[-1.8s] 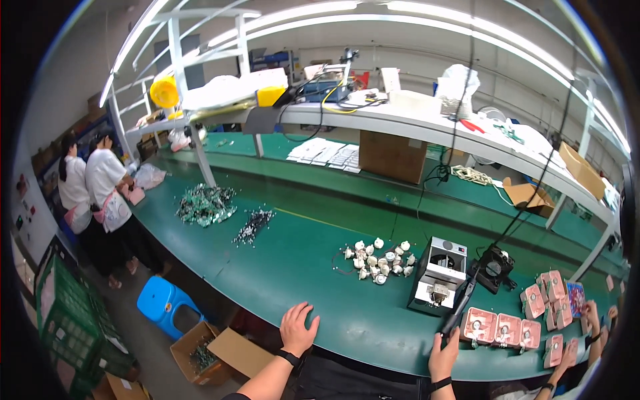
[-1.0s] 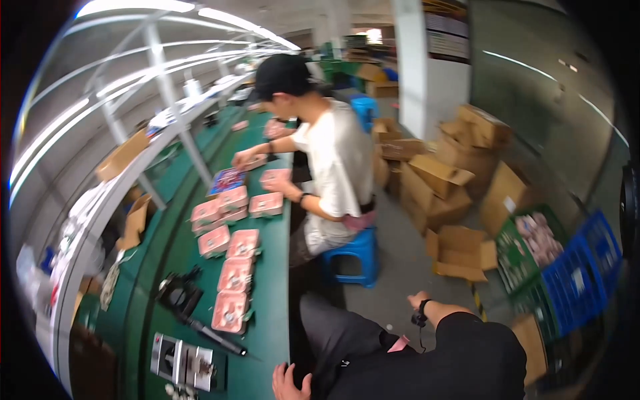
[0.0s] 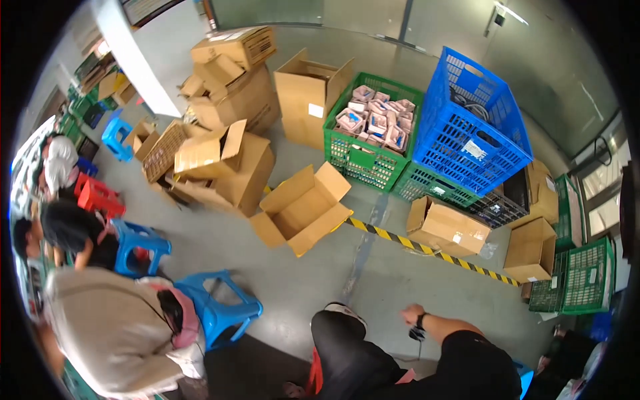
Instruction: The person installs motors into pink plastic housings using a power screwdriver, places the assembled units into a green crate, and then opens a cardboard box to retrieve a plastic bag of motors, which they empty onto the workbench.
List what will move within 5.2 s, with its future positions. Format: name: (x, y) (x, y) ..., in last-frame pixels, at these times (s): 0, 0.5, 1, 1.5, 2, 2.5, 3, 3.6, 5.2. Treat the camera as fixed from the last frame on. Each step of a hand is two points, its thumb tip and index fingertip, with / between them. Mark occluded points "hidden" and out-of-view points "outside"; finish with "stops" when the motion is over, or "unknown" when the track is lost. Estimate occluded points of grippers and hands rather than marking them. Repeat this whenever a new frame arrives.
tall open cardboard box with white label: (310, 100) (310, 100) (310, 100) (310, 100) (314, 105) (291, 115) (296, 136) (547, 68) (524, 258)
left hand: outside (248, 353)/(251, 356) (249, 278)/(247, 280) (230, 277)/(228, 283) (392, 293)/(381, 302) (387, 242)/(382, 258) (306, 287)/(307, 300) (251, 269)/(256, 278) (396, 205)/(385, 206)
right hand: (398, 315)/(405, 322) (454, 296)/(455, 304) (427, 201)/(432, 210) (363, 53)/(370, 56) (309, 93)/(322, 95) (309, 90)/(315, 94) (331, 88)/(340, 94) (565, 55)/(567, 58) (529, 254)/(528, 255)

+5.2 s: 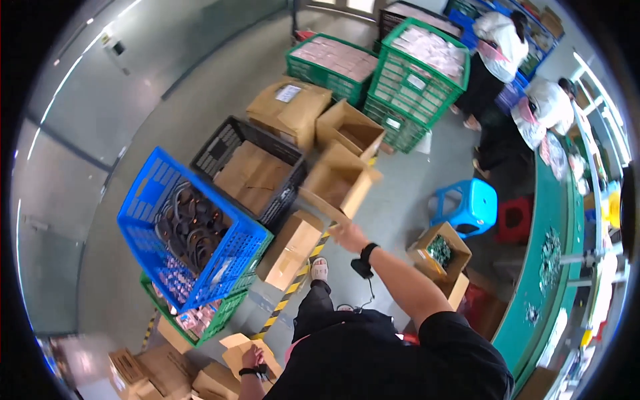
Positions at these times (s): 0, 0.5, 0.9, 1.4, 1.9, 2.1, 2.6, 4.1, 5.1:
left hand: (259, 345)/(259, 351) (293, 199)/(288, 203) (417, 237)/(412, 237) (403, 265)/(393, 264) (438, 327)/(432, 324) (445, 336)/(440, 334) (392, 335)/(384, 339) (334, 359)/(328, 361) (364, 334)/(357, 337)
right hand: (331, 235)/(333, 226) (453, 360)/(446, 359) (280, 352)/(276, 353) outside outside outside outside outside unknown

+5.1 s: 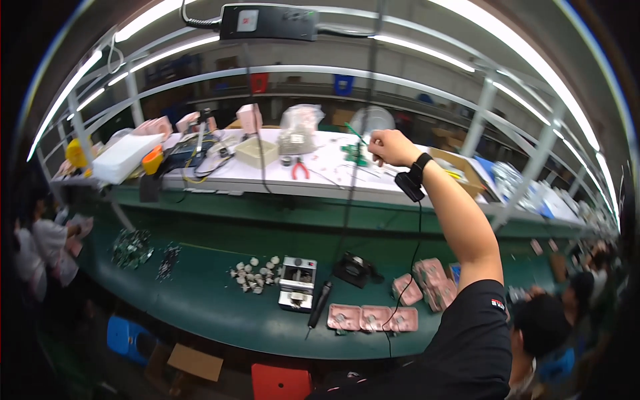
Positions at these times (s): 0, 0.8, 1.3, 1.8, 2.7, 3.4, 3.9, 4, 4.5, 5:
thin green cutter: (358, 135) outside hidden outside outside outside outside outside outside hidden
right hand: (369, 148)/(373, 152) outside unknown

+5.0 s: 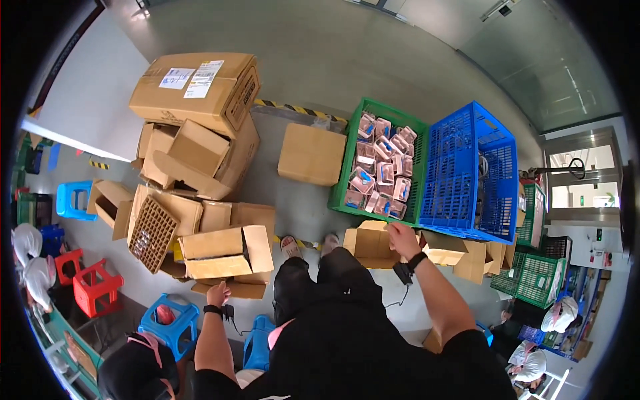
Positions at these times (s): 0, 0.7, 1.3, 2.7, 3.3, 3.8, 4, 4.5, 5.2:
left hand: (223, 282)/(228, 288) (282, 359)/(286, 362) (251, 345)/(257, 354) (276, 347)/(284, 357) (288, 359)/(296, 367) (297, 358)/(306, 364) (298, 353)/(306, 360) (300, 358)/(308, 365) (285, 201)/(300, 204)
right hand: (388, 229)/(385, 233) (355, 178)/(353, 181) (343, 184)/(340, 189) (281, 178)/(284, 180) (292, 159)/(292, 161) (292, 159)/(294, 162) (292, 162)/(296, 164) (334, 173)/(338, 174) (294, 206)/(298, 205)

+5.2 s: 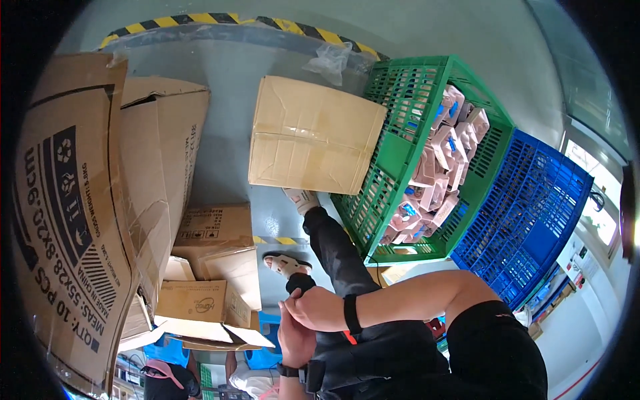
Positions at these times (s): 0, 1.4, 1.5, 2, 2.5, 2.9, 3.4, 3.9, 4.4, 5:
thin green cutter: hidden (296, 327) (305, 326) (307, 328) (299, 343) (296, 364) (324, 386) hidden hidden (426, 352)
plain taped cardboard box: (315, 135) (307, 155) (312, 147) (298, 147) (298, 147) (298, 147) (298, 147) (298, 147) hidden hidden
clear plastic bag of motors: hidden (307, 163) (307, 163) (315, 164) (320, 184) (301, 214) (302, 275) (353, 344) (317, 278) (303, 340)
left hand: (278, 304)/(301, 291) (270, 316)/(284, 312) (278, 316)/(293, 313) (284, 317)/(299, 314) (272, 335)/(286, 332) (270, 356)/(284, 350) (298, 384)/(307, 377) (330, 375)/(337, 368) (398, 342)/(397, 337) (424, 357)/(423, 352)
right hand: (295, 313)/(302, 308) (304, 201)/(320, 203) (311, 174)/(321, 164) (321, 174)/(326, 173) (345, 190)/(358, 200) (321, 224)/(327, 225) (327, 285)/(347, 278) (361, 353)/(382, 326) (330, 280)/(324, 270) (306, 344)/(293, 337)

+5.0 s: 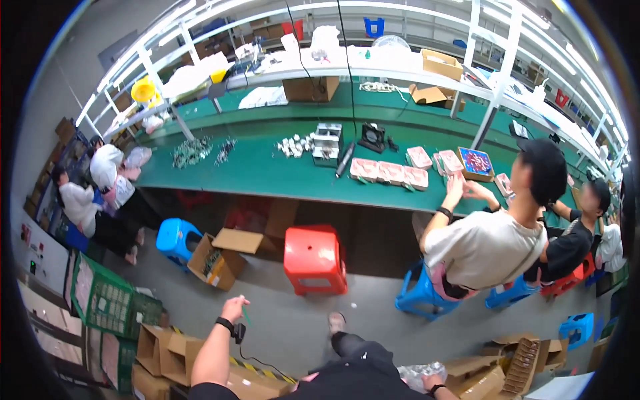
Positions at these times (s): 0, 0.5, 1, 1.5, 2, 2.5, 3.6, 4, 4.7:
thin green cutter: (246, 313) (218, 318) (199, 321) (182, 310) (192, 267) (210, 213) hidden hidden hidden
clear plastic bag of motors: (420, 377) (360, 296) (255, 158) (252, 159) (259, 159) (255, 158) (255, 159) (255, 159) (260, 162)
left hand: (243, 297)/(247, 304) (218, 361)/(217, 363) (189, 310)/(196, 315) (176, 295)/(184, 301) (188, 283)/(193, 290) (202, 206)/(208, 209) (240, 185)/(239, 187) (238, 177)/(232, 179) (240, 151)/(242, 155)
right hand: (419, 375)/(426, 378) (362, 294)/(375, 301) (260, 117)/(271, 127) (260, 136)/(267, 141) (274, 150)/(281, 155) (266, 154)/(271, 152) (335, 70)/(339, 69) (286, 188)/(293, 186) (266, 176)/(274, 174)

